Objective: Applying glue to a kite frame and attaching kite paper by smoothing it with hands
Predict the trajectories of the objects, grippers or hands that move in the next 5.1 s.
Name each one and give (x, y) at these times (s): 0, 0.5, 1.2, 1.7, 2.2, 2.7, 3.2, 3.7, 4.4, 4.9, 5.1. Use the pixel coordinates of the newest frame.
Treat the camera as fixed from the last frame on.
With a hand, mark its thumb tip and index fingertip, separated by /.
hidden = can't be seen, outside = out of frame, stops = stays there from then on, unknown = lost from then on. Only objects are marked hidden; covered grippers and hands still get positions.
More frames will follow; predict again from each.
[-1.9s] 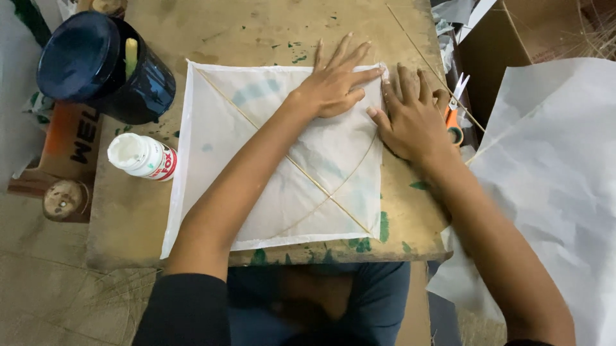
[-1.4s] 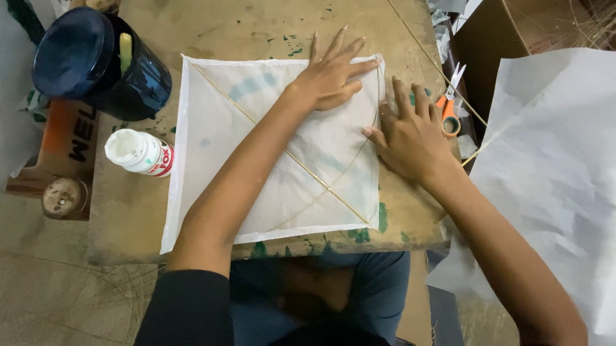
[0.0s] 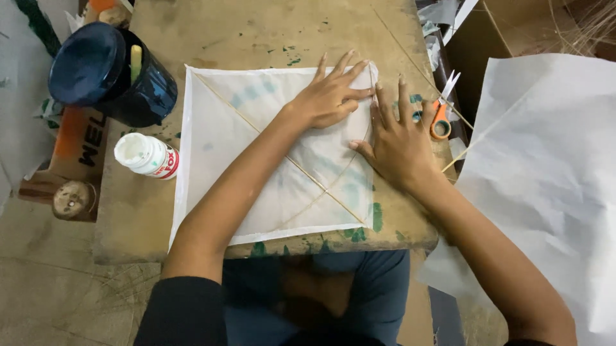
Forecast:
white glue jar with red label: (147, 157) (147, 157) (147, 157) (147, 157) (149, 145) (170, 147) (173, 149) (172, 150) (177, 152) stops
white paper kite with bamboo frame: (277, 151) (278, 150) (267, 135) stops
left hand: (354, 105)/(372, 91) (350, 91)/(369, 76) (245, 36)/(240, 18) (60, 137)/(58, 111) (151, 176)/(129, 125) (166, 173)/(150, 132) (163, 173)/(156, 131) (148, 176)/(153, 129) (160, 177)/(163, 140) stops
right hand: (350, 143)/(377, 102) (361, 150)/(381, 112) (321, 78)/(313, 56) (132, 164)/(107, 147) (149, 174)/(149, 156) (182, 184)/(178, 162) (201, 178)/(182, 155) (209, 168)/(179, 150) (200, 193)/(190, 154) (207, 194)/(188, 157) (194, 207)/(190, 168)

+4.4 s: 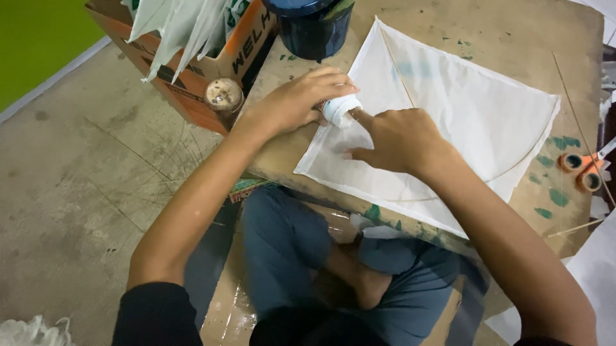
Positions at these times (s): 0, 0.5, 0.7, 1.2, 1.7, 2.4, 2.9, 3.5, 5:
white glue jar with red label: (340, 109) (339, 110) (340, 112) (301, 80) stops
left hand: (324, 123)/(353, 94) (325, 121)/(356, 95) (323, 122)/(354, 96) (304, 79)/(281, 27) (474, 118)/(497, 101) (521, 156)/(548, 146) (518, 156)/(537, 149) (514, 154)/(535, 149) (507, 154)/(531, 150)
right hand: (357, 154)/(358, 117) (367, 158)/(359, 118) (355, 164)/(353, 128) (523, 87)/(434, 92) (601, 156)/(545, 132) (529, 198)/(536, 177) (509, 187)/(532, 173) (508, 202)/(542, 184) (472, 235)/(514, 207)

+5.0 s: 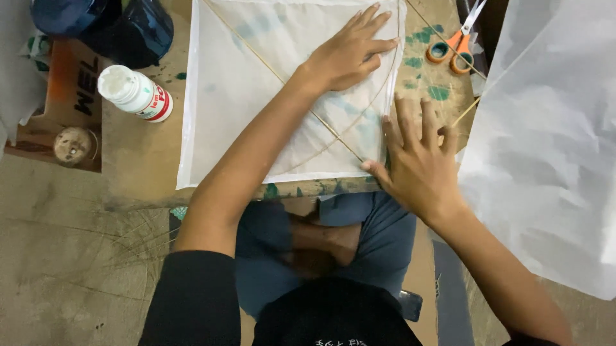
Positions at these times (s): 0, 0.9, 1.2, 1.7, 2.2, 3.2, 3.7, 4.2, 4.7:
white glue jar with red label: (135, 93) (135, 93) (135, 93) (135, 93) (130, 88) (161, 118) (166, 121) (164, 119) (157, 116)
left hand: (375, 58)/(395, 42) (345, 22)/outside (230, 23)/outside (52, 100)/(28, 50) (79, 83)/(82, 54) (133, 116)/(133, 80) (136, 114)/(134, 81) (121, 104)/(128, 81) (104, 96)/(106, 65)
right hand: (362, 160)/(388, 112) (344, 154)/(365, 105) (289, 121)/(291, 68) (130, 133)/(87, 84) (149, 126)/(110, 82) (200, 154)/(184, 130) (205, 149)/(189, 130) (202, 152)/(187, 130) (188, 156)/(182, 130)

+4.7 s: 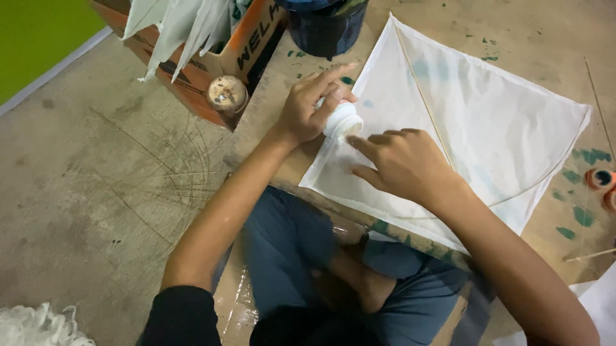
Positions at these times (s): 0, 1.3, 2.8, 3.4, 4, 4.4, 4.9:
white glue jar with red label: (340, 117) (339, 115) (321, 86) stops
left hand: (338, 91)/(354, 68) (337, 86)/(347, 57) (517, 165)/(572, 139) (540, 206)/(549, 187) (538, 198)/(542, 180) (539, 202)/(543, 182) (546, 202)/(551, 182)
right hand: (353, 166)/(355, 140) (345, 168)/(352, 131) (568, 239)/(552, 222) (514, 252)/(543, 231) (472, 289)/(516, 266) (488, 260)/(522, 230) (489, 313)/(526, 277)

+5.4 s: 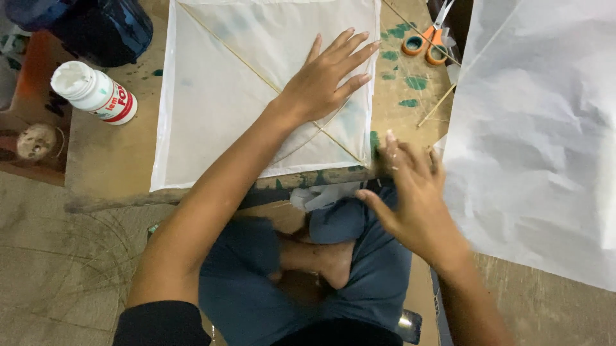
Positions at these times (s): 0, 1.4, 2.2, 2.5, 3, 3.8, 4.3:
white paper kite with bamboo frame: (269, 84) (269, 84) (269, 84) (269, 84) (269, 84) (255, 63) (252, 60)
left hand: (367, 77)/(377, 46) (337, 147)/(345, 109) (336, 143)/(342, 108) (336, 143)/(342, 108) (334, 143)/(341, 109) (327, 142)/(336, 106) (316, 148)/(325, 110)
right hand: (360, 195)/(380, 141) (349, 188)/(389, 119) (400, 155)/(404, 104) (402, 152)/(400, 100) (412, 162)/(393, 111) (404, 160)/(379, 113) (400, 149)/(375, 115)

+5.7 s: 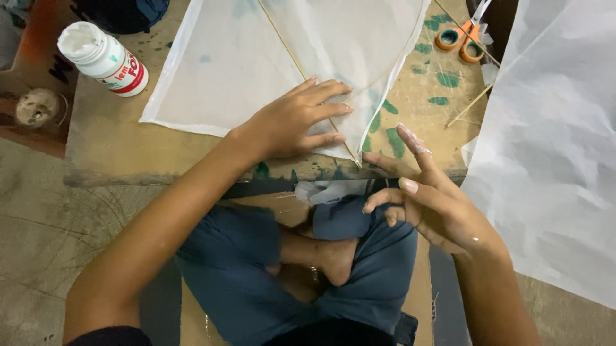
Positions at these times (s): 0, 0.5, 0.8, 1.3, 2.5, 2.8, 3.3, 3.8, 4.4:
left hand: (340, 141)/(347, 108) (340, 140)/(349, 108) (341, 142)/(348, 109) (327, 111)/(344, 96) (306, 105)/(344, 77) (312, 85)/(332, 59) (367, 116)/(377, 84) (369, 121)/(378, 93) (368, 121)/(380, 93)
right hand: (406, 184)/(395, 127) (386, 196)/(384, 133) (354, 217)/(363, 152) (374, 202)/(383, 131) (383, 126)/(393, 78) (349, 151)/(361, 94) (421, 118)/(430, 69) (416, 98)/(449, 35) (393, 95)/(406, 43)

